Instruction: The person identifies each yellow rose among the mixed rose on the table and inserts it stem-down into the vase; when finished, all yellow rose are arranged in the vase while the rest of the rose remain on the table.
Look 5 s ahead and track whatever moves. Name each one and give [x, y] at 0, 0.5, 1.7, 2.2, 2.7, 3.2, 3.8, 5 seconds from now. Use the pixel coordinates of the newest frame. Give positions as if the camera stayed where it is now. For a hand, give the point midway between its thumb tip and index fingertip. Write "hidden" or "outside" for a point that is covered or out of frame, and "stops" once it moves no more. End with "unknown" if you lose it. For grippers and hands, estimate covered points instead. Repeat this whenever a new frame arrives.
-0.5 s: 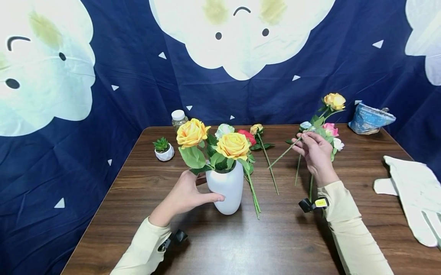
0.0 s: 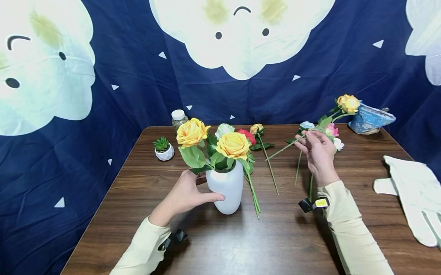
yellow rose with leafy stem: [325, 124] [331, 123] [347, 112] [352, 111] [356, 113] [356, 119] [352, 128] [311, 137]
right hand: [302, 131] [305, 130] [315, 119] [316, 123] [314, 128] [304, 136] [288, 145] [249, 156]

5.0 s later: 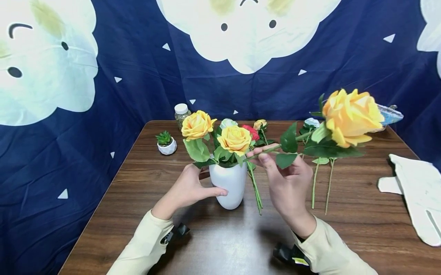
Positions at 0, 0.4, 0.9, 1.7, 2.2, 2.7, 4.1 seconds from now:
yellow rose with leafy stem: [317, 133] [284, 135] [266, 131] [248, 145] stops
yellow rose with leafy stem: [265, 139] [265, 139] [265, 139] [265, 139] [265, 139] [265, 139] [268, 156]
right hand: [254, 151] [239, 155] [236, 156] [278, 137] [278, 144] [272, 150] [266, 152]

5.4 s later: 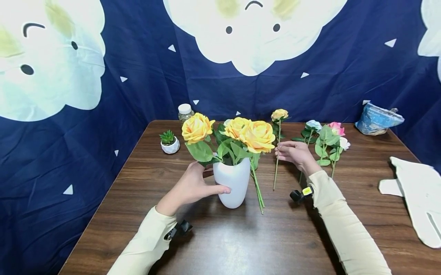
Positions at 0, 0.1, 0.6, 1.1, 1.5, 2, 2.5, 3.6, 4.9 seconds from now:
yellow rose with leafy stem: [279, 136] [282, 134] [298, 128] [316, 126] [333, 126] [344, 122] [353, 117] [397, 114] [363, 125]
right hand: [272, 147] [273, 145] [285, 138] [297, 135] [309, 131] [318, 125] [324, 119] [375, 118] [297, 148]

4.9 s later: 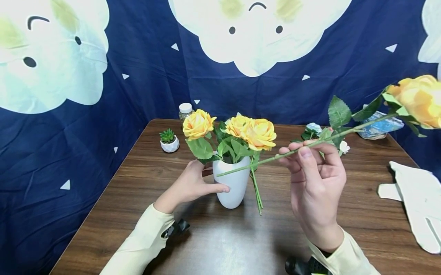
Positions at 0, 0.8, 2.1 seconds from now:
yellow rose with leafy stem: [365, 123] [345, 132] [260, 123]
right hand: [298, 146] [272, 149] [240, 150]

